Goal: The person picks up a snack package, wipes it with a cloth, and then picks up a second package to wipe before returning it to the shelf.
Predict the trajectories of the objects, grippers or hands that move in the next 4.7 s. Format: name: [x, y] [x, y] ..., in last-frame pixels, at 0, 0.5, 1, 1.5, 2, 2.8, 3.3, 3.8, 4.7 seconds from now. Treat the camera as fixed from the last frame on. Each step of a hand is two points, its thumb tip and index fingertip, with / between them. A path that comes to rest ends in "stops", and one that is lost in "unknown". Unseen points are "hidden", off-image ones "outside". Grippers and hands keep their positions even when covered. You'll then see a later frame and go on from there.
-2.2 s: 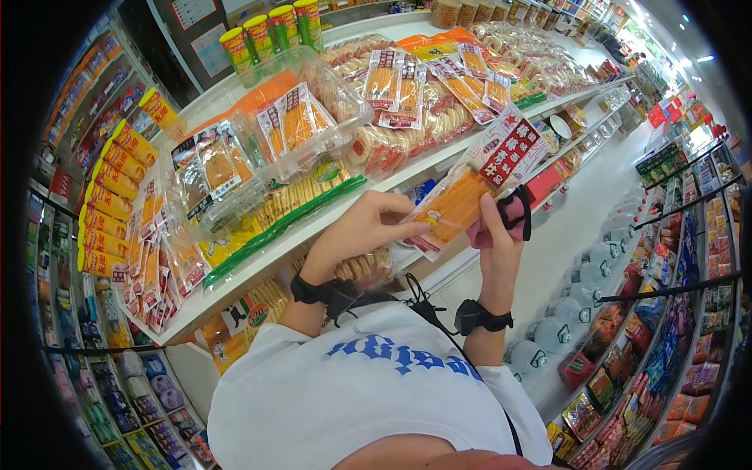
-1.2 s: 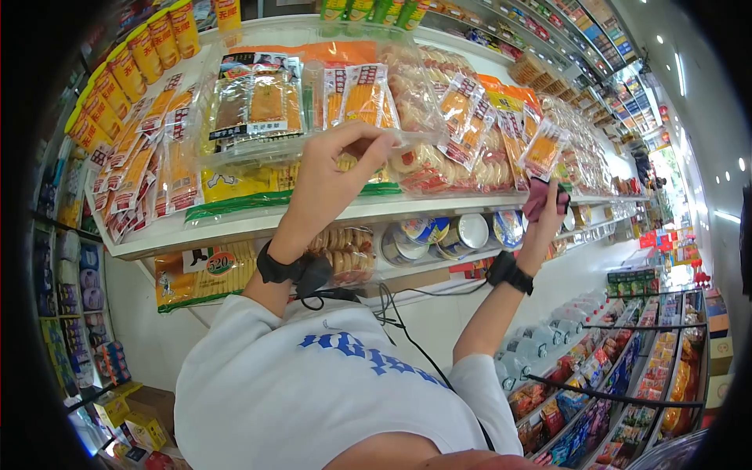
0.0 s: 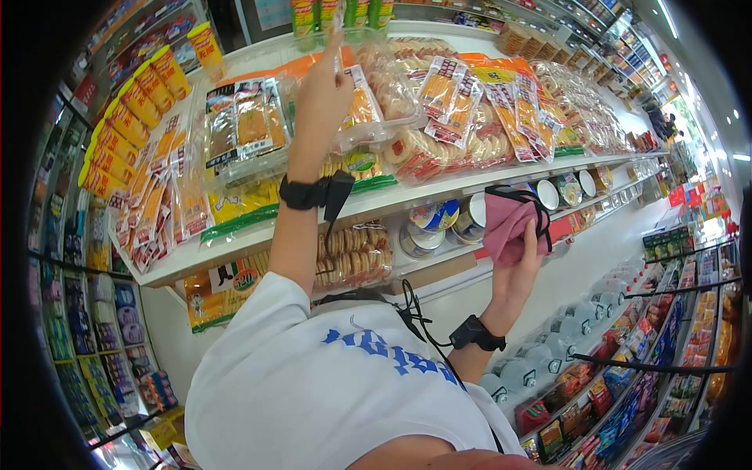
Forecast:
pink cloth with black trim: [512, 223] [492, 228] [535, 242] [475, 211] [486, 233] [514, 245] [518, 245] [491, 242] [452, 225]
orange snack stick packet with red label: [337, 35] [488, 165] [508, 206] [464, 149] [467, 168] [480, 206] [487, 199] [469, 160] [460, 129]
left hand: [345, 79]/[342, 42] [463, 191]/[466, 162] [460, 231]/[462, 221] [479, 198]/[481, 173] [457, 172]/[461, 157] [483, 223]/[483, 179] [486, 225]/[490, 187] [480, 190]/[473, 164] [443, 156]/[456, 159]
right hand: [533, 224]/[532, 208] [481, 211]/[485, 197] [526, 223]/[531, 218] [450, 226]/[488, 182] [483, 225]/[476, 200] [504, 225]/[506, 220] [517, 226]/[516, 221] [457, 238]/[475, 213] [437, 239]/[462, 186]

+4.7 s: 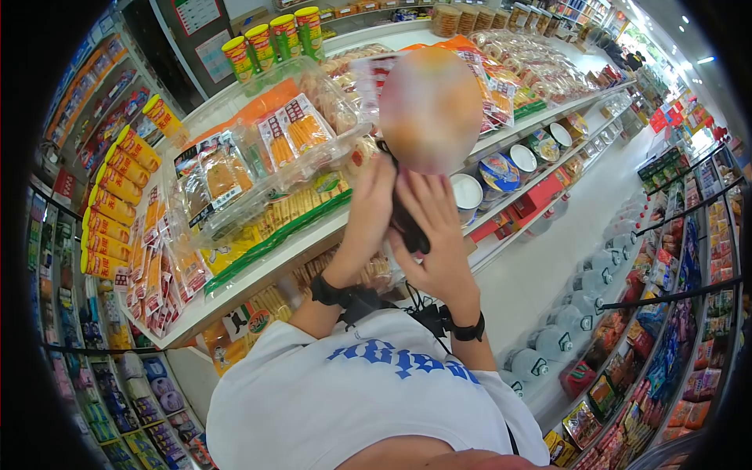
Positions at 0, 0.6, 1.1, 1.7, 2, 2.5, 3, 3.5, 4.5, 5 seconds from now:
pink cloth with black trim: [408, 214] [445, 220] [500, 219] [531, 207] [475, 218] [543, 220] [492, 214] [437, 213] [467, 217] [474, 218]
orange snack stick packet with red label: [394, 123] [403, 142] [468, 206] [419, 156] [481, 170] [482, 192] [455, 149] [399, 133] [416, 152] [409, 144]
left hand: [383, 153]/[399, 152] [397, 152]/[412, 152] [452, 229]/[450, 219] [427, 185]/[430, 153] [457, 219]/[475, 159] [437, 220]/[476, 180] [443, 184]/[424, 147] [406, 158]/[429, 171] [436, 180]/[432, 167] [430, 180]/[425, 163]
right hand: [399, 232]/[403, 175] [431, 211]/[437, 193] [497, 194]/[504, 197] [553, 202]/[545, 187] [465, 198]/[466, 198] [569, 203]/[562, 196] [474, 195]/[477, 190] [435, 219]/[440, 177] [443, 204]/[453, 196] [451, 208]/[461, 202]

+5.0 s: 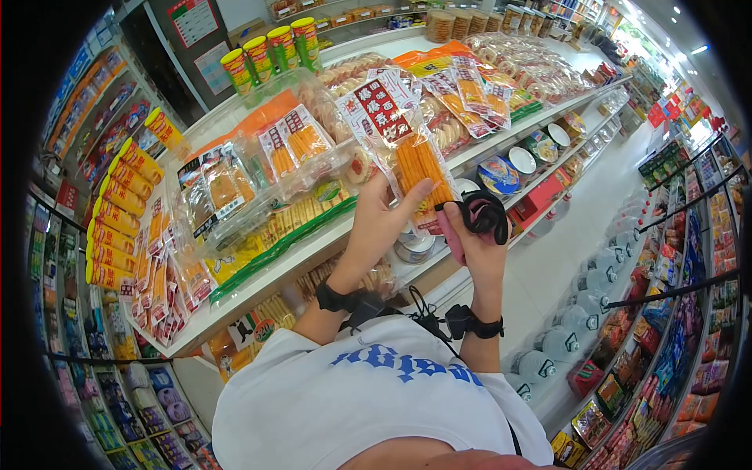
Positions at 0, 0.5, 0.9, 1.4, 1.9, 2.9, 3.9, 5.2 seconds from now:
pink cloth with black trim: [472, 221] [500, 221] [455, 231] [504, 151] [509, 189] [507, 223] [430, 231] [472, 225]
orange snack stick packet with red label: [405, 150] [463, 195] [432, 155] [481, 108] [460, 95] stops
orange snack stick packet with red label: [305, 134] [305, 134] [305, 134] [305, 134] [305, 134] [267, 89] [406, 154] [447, 180]
left hand: [427, 186]/[422, 169] [454, 246]/[451, 221] [436, 198]/[427, 184] [292, 132]/[290, 133] [318, 135]/[314, 131] [268, 111]/[254, 93] [414, 188]/[419, 173] [439, 214]/[436, 186]
right hand: [449, 212]/[459, 205] [485, 201]/[494, 194] [434, 223]/[442, 207] [500, 127]/[498, 128] [524, 177]/[519, 171] [534, 216]/[516, 203] [417, 238]/[426, 201] [477, 231]/[457, 201]

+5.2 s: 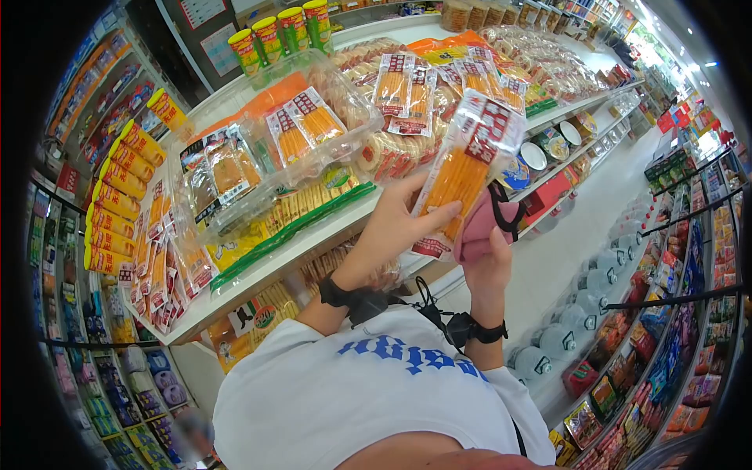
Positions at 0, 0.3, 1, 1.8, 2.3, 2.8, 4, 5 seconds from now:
pink cloth with black trim: [489, 223] [478, 219] [565, 202] [486, 227] [491, 220] [505, 215] [541, 208] [486, 202]
orange snack stick packet with red label: [464, 174] [451, 158] [478, 220] [457, 153] [462, 157] [485, 162] [483, 207] [470, 109]
left hand: [456, 210]/[454, 180] [451, 195]/[437, 160] [453, 259]/[466, 225] [456, 183]/[439, 147] [452, 190]/[438, 156] [482, 205]/[468, 145] [473, 224]/[472, 202] [439, 161]/[407, 124]
right hand: [494, 229]/[474, 197] [484, 229]/[470, 198] [566, 184]/[564, 181] [459, 219]/[461, 205] [471, 209]/[467, 203] [482, 204]/[488, 190] [546, 182]/[543, 184] [457, 195]/[469, 176]

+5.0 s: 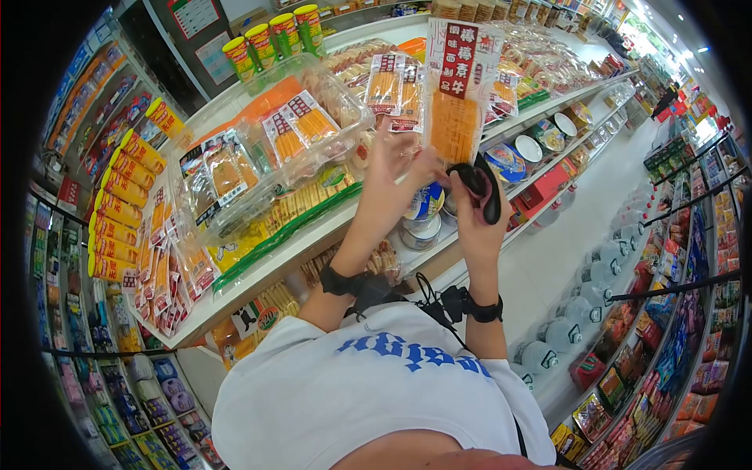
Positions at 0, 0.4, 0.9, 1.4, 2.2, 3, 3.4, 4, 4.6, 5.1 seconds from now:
pink cloth with black trim: [477, 190] [495, 189] [483, 202] [461, 210] [470, 156] [469, 161] [468, 200] [514, 150] [500, 188] [503, 192]
orange snack stick packet with red label: [456, 100] [390, 132] [394, 121] [397, 121] [526, 187] [524, 186] [421, 112] [463, 73] stops
left hand: [428, 151]/[396, 119] [403, 140]/[413, 131] [421, 150]/[421, 139] [429, 160]/[426, 147] [477, 235]/[521, 199] [483, 233]/[514, 199] [408, 152]/[398, 127] [302, 134]/[291, 134] [317, 135]/[302, 150] [320, 135]/[311, 147]
right hand: [447, 184]/[458, 165] [476, 182]/[483, 163] [470, 184]/[462, 185] [447, 196]/[444, 190] [517, 208]/[496, 181] [516, 214]/[495, 188] [445, 194]/[454, 178] [516, 135]/[518, 132] [505, 169]/[505, 165] [507, 176]/[504, 169]

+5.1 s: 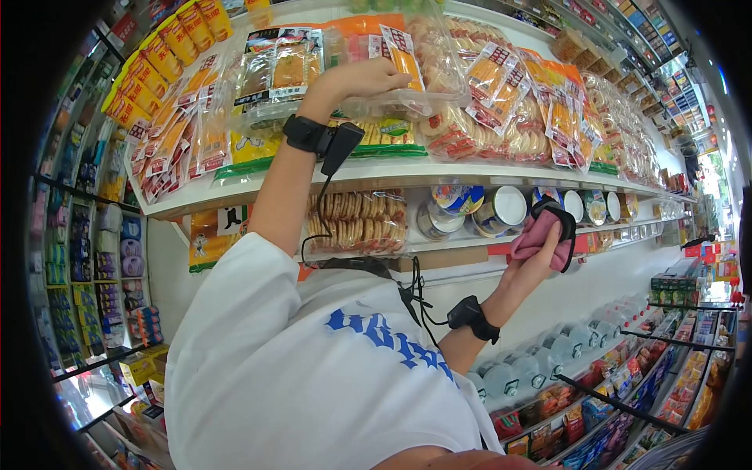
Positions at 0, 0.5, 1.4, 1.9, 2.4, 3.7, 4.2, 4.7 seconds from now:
pink cloth with black trim: [545, 236] [528, 219] [592, 273] [535, 239] [525, 227] [512, 240] [512, 242] [495, 197]
orange snack stick packet with red label: [399, 59] [487, 65] [518, 236] [578, 191] [533, 173] [521, 157] [523, 161] [464, 126]
left hand: [409, 82]/[391, 89] [463, 83]/[456, 48] [470, 225]/[488, 211] [502, 194]/[517, 156] [514, 193]/[519, 190] [527, 192]/[528, 165] [527, 199]/[527, 165] [491, 139]/[506, 141]
right hand: [558, 225]/[557, 217] [558, 230]/[543, 200] [609, 268]/[611, 255] [534, 212]/[542, 206] [526, 209]/[550, 193] [516, 212]/[516, 206] [517, 216]/[516, 208] [481, 206]/[517, 169]

